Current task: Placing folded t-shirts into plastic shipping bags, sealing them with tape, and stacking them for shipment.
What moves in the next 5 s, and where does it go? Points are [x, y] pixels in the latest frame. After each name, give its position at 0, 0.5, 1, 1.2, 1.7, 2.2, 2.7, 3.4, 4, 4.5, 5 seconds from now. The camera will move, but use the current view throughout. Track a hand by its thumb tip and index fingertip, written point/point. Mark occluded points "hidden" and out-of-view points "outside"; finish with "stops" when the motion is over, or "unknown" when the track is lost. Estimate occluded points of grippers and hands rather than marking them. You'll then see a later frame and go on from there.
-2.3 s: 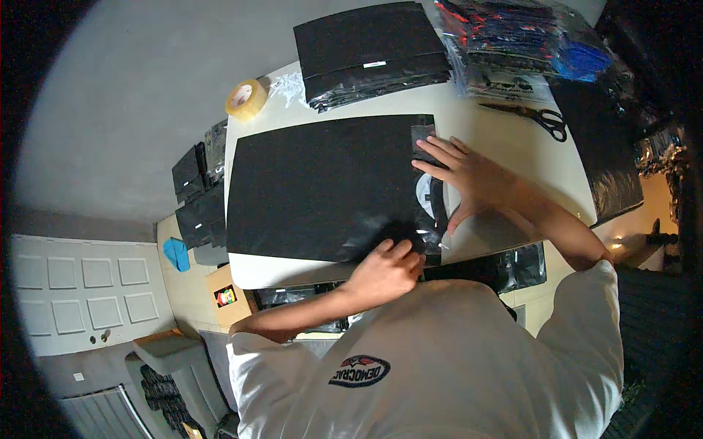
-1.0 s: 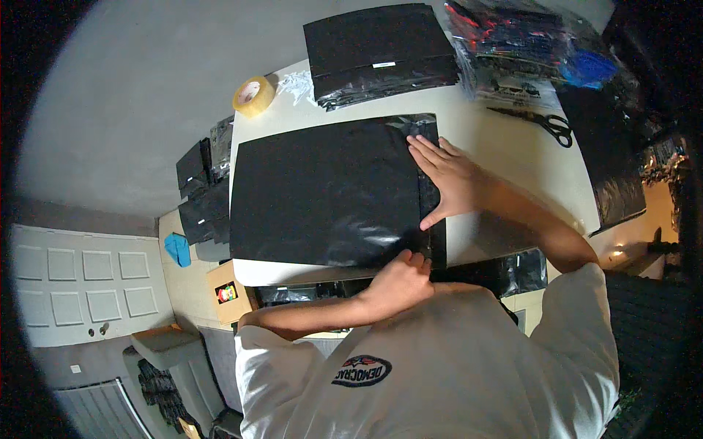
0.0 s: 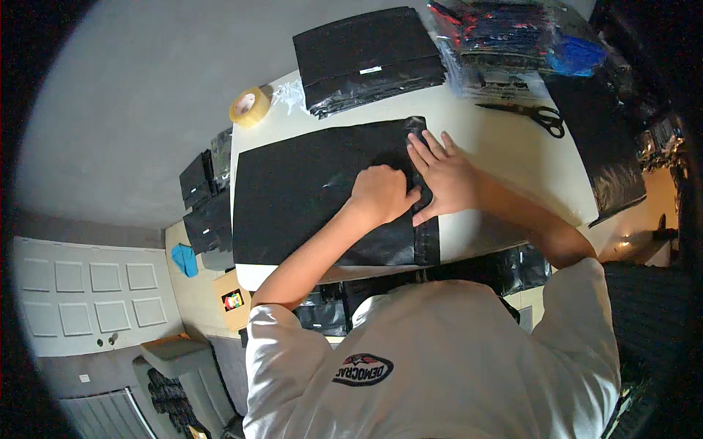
black plastic shipping bag: [332, 195] [329, 195] [318, 198] [313, 200] [313, 202] [319, 201] [317, 203] [353, 193] [356, 198] [337, 208] [355, 208]
left hand: [417, 191]/[390, 196] [410, 180]/[391, 190] [405, 184]/[402, 186] [406, 174]/[405, 174] [414, 227]/[412, 227] [453, 253]/[449, 223] [459, 250]/[455, 219] [489, 248]/[482, 230] [503, 239]/[501, 218] [484, 280]/[483, 268] [309, 213]/[286, 184]

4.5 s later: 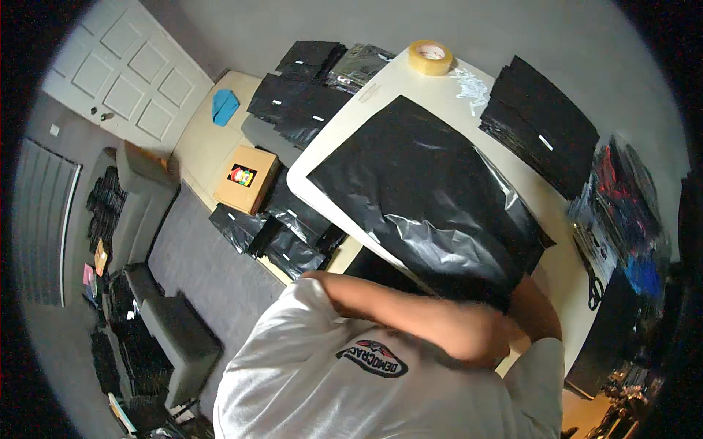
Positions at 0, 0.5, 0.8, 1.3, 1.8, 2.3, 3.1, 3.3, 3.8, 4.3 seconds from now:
black plastic shipping bag: [431, 200] [440, 213] [449, 216] [461, 215] [465, 213] [464, 212] [452, 198] [447, 199] [434, 196] [442, 197]
left hand: [480, 352]/[485, 342] [406, 180]/[410, 140] [449, 186]/[458, 153] [455, 213]/[479, 168] [461, 212]/[484, 164] [476, 245]/[503, 208] [469, 288]/[474, 226] [455, 274]/[462, 218] [440, 261]/[452, 217] [442, 280]/[441, 231]

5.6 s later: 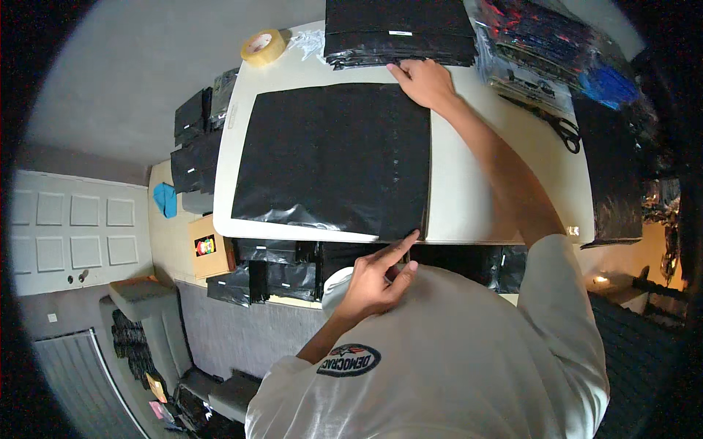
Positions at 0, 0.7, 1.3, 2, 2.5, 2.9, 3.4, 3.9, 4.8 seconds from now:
left hand: [415, 265]/[414, 231] [396, 261]/[399, 227] [376, 202]/[397, 181] [378, 193]/[400, 174] [382, 203]/[402, 186] [375, 206]/[401, 186] [385, 198]/[430, 156] [379, 239]/[429, 188] [398, 214]/[434, 207]
right hand: [390, 68]/[404, 77] [411, 87]/[409, 82] [409, 86]/[408, 74] [405, 128]/[426, 96] [409, 136]/[421, 100] [403, 137]/[419, 99] [426, 125]/[420, 97] [427, 124]/[419, 96] [430, 115]/[421, 86]

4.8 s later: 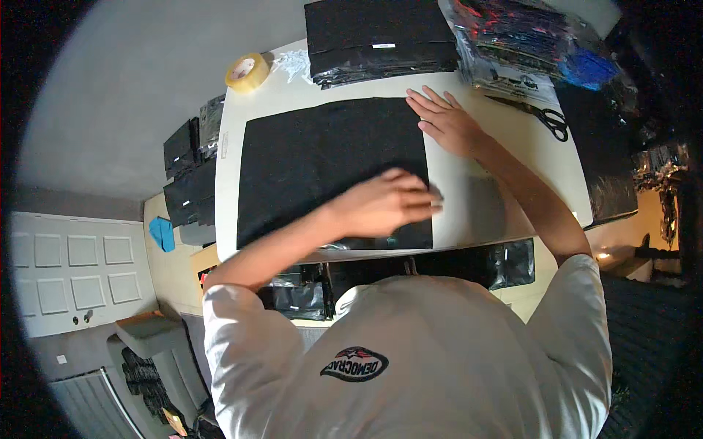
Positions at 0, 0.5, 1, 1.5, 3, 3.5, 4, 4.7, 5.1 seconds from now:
black plastic shipping bag: [333, 173] [337, 174] [326, 180] [306, 180] [377, 177] stops
left hand: [404, 226]/[437, 215] [418, 162]/[425, 161] [391, 152]/[405, 152] [281, 166]/[289, 161] [305, 182]/[314, 167] [304, 182]/[310, 171] [296, 184]/[303, 174] [372, 125]/[369, 105] [369, 146]/[344, 108]
right hand: [422, 125]/[409, 97] [433, 110]/[426, 81] [437, 111]/[427, 85] [438, 112]/[428, 90] [419, 203]/[419, 181] [446, 192]/[439, 179] [455, 201]/[445, 184] [371, 150]/[377, 118] [385, 176]/[417, 114]

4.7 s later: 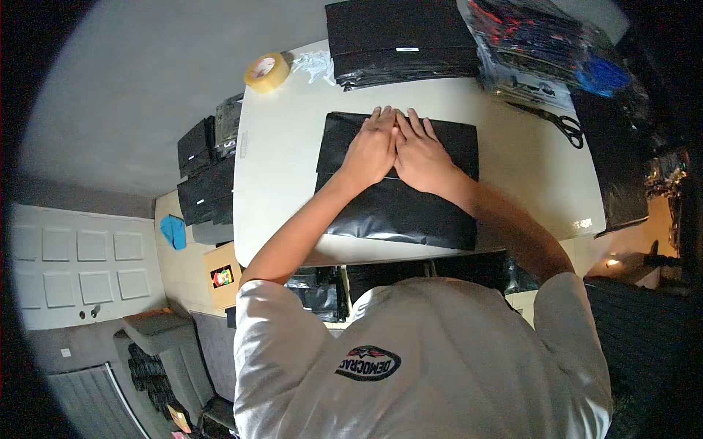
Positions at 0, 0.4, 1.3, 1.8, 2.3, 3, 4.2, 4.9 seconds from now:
left hand: [394, 128]/[390, 108] [390, 149]/[364, 110] [315, 80]/[308, 80] [322, 89]/[319, 86] [386, 183]/[391, 177] [387, 177]/[390, 170] [371, 164]/[381, 152] [365, 159]/[377, 148]
right hand: [392, 153]/[397, 121] [406, 179]/[438, 118] [465, 186]/[480, 149] [471, 181]/[480, 152] [464, 186]/[471, 158] [454, 198]/[456, 166] [541, 256]/[525, 257] [565, 243]/[546, 247]

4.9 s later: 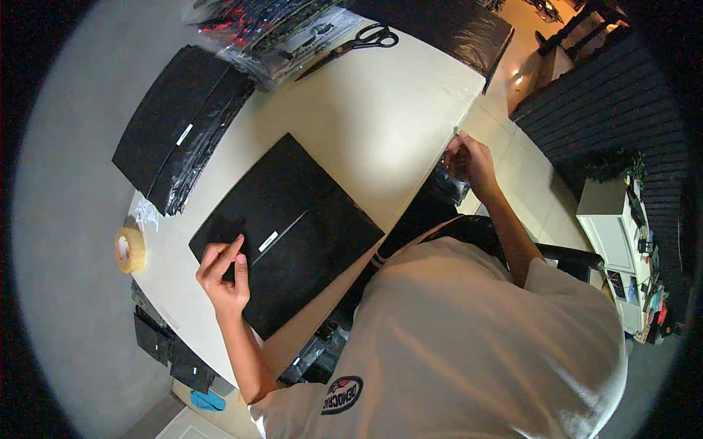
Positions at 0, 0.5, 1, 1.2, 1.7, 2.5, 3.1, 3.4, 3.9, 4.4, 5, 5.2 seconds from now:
piece of clear tape: [455, 133] [445, 132] [267, 290] [268, 284] [273, 275] [270, 255] [277, 238] stops
left hand: [240, 254]/[239, 236] [237, 253]/[237, 238] [241, 244]/[292, 260] [242, 244]/[295, 266] [267, 267]/[277, 274] [261, 253]/[258, 246] [269, 234]/[264, 229] [270, 232]/[265, 229] [270, 234]/[266, 231] [270, 233]/[266, 231] [275, 233]/[264, 230] [274, 233]/[254, 230]
right hand: [463, 130]/[450, 150] [440, 138]/[442, 152] [296, 287]/[274, 279] [296, 288]/[270, 280] [309, 295]/[280, 286] [317, 304]/[282, 270] [313, 279]/[280, 254] [311, 277]/[279, 253] stops

